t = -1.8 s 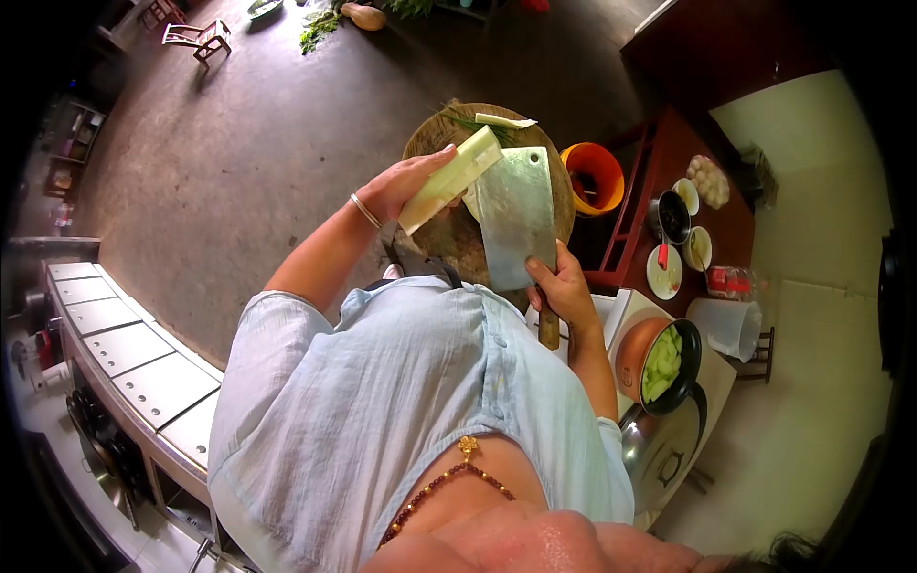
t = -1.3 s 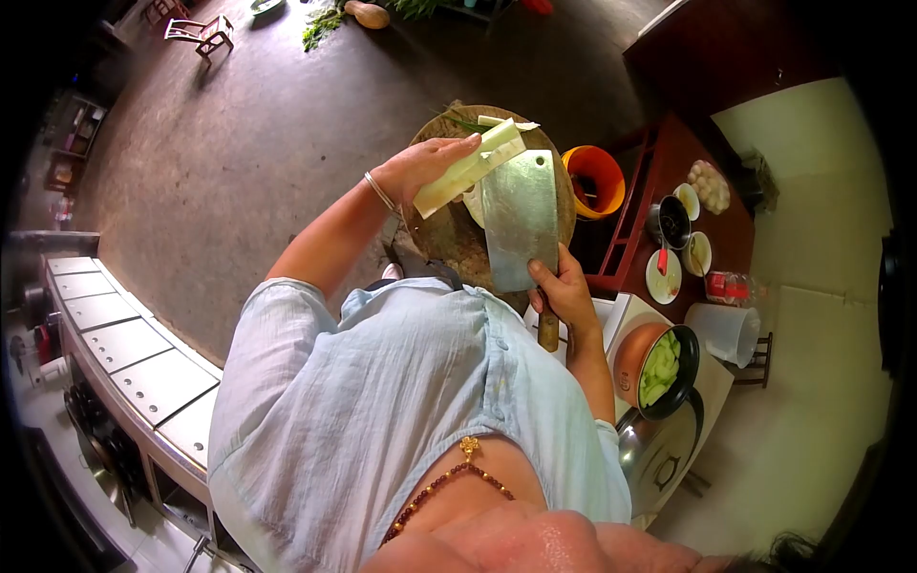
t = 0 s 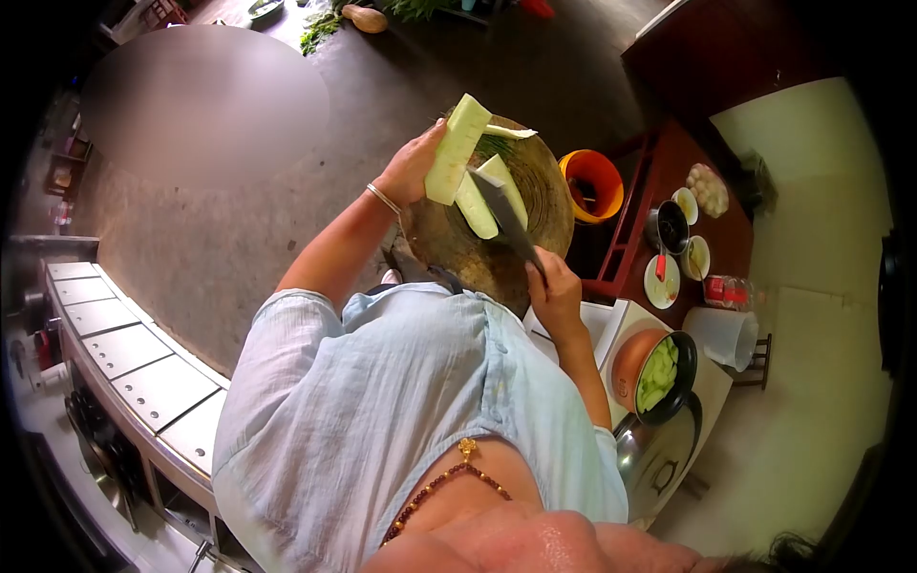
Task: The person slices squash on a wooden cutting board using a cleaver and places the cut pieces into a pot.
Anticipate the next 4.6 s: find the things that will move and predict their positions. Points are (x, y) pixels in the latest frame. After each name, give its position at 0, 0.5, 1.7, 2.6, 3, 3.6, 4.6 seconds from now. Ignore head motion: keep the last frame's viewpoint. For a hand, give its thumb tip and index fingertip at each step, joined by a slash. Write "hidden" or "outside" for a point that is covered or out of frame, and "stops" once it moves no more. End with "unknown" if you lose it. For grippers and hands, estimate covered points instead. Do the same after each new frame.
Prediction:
steel cleaver: (506, 219) (467, 235) (477, 240) (539, 266) (552, 285) (548, 274) (526, 242)
long peeled squash wedge: (457, 149) (455, 160) (437, 181) (445, 157) (523, 162) stops
broad peeled squash piece: (504, 189) (504, 189) (504, 189) (504, 189) (504, 189) (505, 209) (467, 169)
left hand: (444, 119)/(471, 137) (437, 139)/(463, 154) (422, 163)/(447, 165) (455, 160)/(453, 149) (519, 155)/(534, 153) (492, 203)/(520, 180) (466, 174)/(452, 170)
right hand: (531, 265)/(532, 248) (509, 275)/(507, 256) (496, 282)/(499, 265) (538, 309)/(538, 310) (551, 329)/(550, 333) (547, 318)/(546, 323) (532, 286)/(534, 279)

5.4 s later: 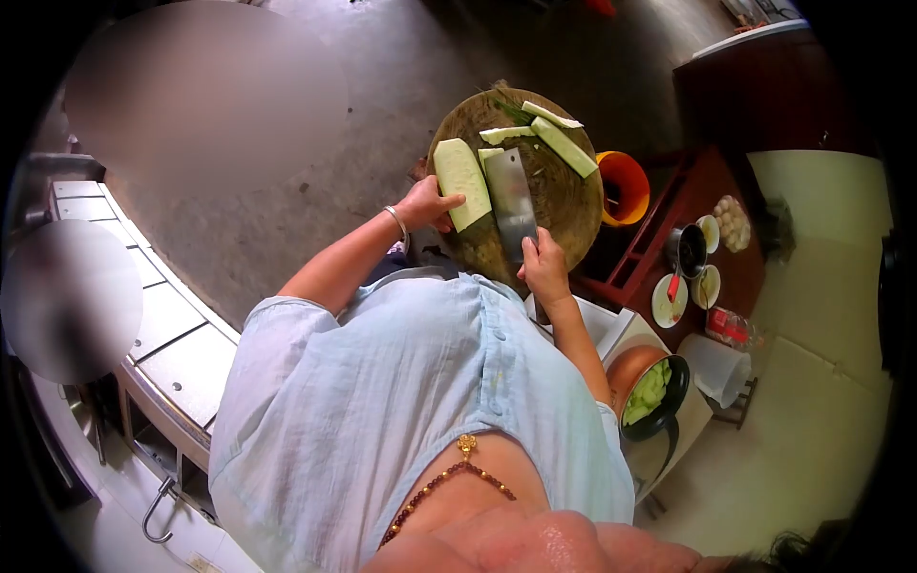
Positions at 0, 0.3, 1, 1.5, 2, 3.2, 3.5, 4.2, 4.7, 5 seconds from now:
steel cleaver: (512, 203) (505, 193) (493, 183) (484, 175) (455, 184) (501, 197) (493, 203) (485, 196) (480, 194) (459, 191)
broad peeled squash piece: (461, 183) (457, 185) (455, 185) (453, 184) (440, 190) (465, 204) (462, 208) (458, 208) (452, 209) (447, 209)
left hand: (465, 199)/(454, 195) (462, 199)/(457, 197) (460, 202)/(454, 194) (455, 202)/(449, 205) (447, 209)/(427, 194) (465, 199)/(458, 201) (463, 199)/(457, 198) (460, 199)/(455, 202) (455, 202)/(448, 214) (450, 205)/(442, 219)
right hand: (525, 240)/(526, 234) (521, 229)/(522, 227) (509, 216)/(516, 212) (500, 209)/(507, 211) (474, 216)/(475, 208) (513, 237)/(517, 240) (510, 242)/(515, 243) (499, 233)/(505, 235) (493, 231)/(503, 236) (478, 228)/(486, 227)

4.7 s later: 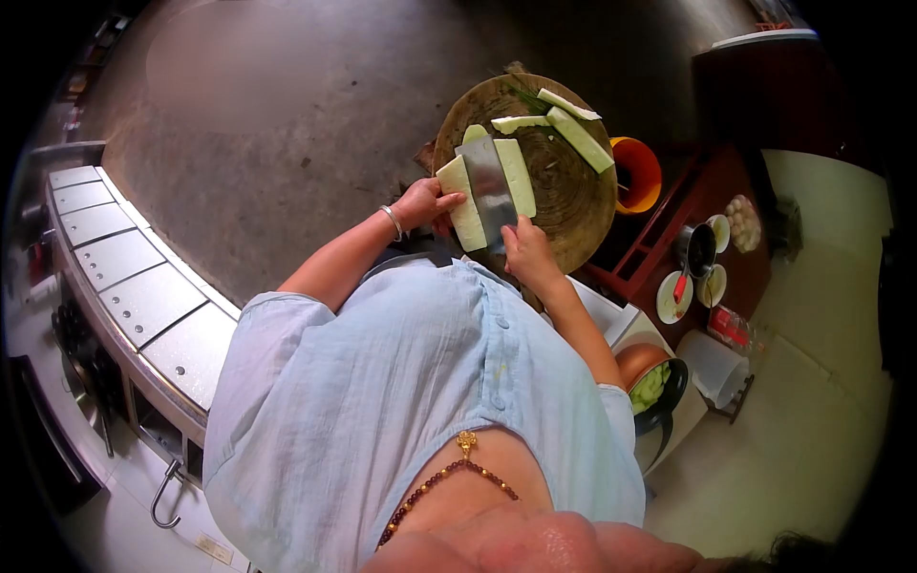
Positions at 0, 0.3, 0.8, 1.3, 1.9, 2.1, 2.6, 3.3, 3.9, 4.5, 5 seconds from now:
steel cleaver: (490, 191) (468, 185) (474, 198) (564, 228) (576, 233) (574, 234) (575, 232) (574, 236) (570, 233) (422, 26) outside
broad peeled squash piece: (460, 203) (455, 204) (453, 202) (470, 189) (506, 109) (534, 107) (530, 103) (589, 105) (598, 58) outside outside
thin pale squash strip: (569, 105) (569, 105) (569, 105) (569, 105) (569, 105) (569, 105) (569, 105) (595, 91) (626, 75) outside hidden
short pale squash strip: (519, 122) (519, 122) (519, 122) (519, 122) (519, 122) (541, 121) hidden hidden hidden hidden hidden
left hand: (463, 197)/(456, 208) (458, 201)/(449, 213) (453, 192)/(449, 194) (458, 175)/(482, 176) (519, 120)/(512, 111) (522, 120)/(521, 98) (516, 116)/(518, 94) (572, 111)/(580, 94) (609, 67)/(617, 66) outside outside
right hand: (502, 231)/(513, 235) (487, 226)/(495, 224) (495, 248)/(499, 241) (560, 272)/(564, 276) (570, 275)/(572, 279) (567, 274)/(570, 279) (563, 275)/(568, 281) (563, 275)/(568, 280) (565, 276)/(568, 282) (420, 49)/(417, 57) outside/(392, 4)

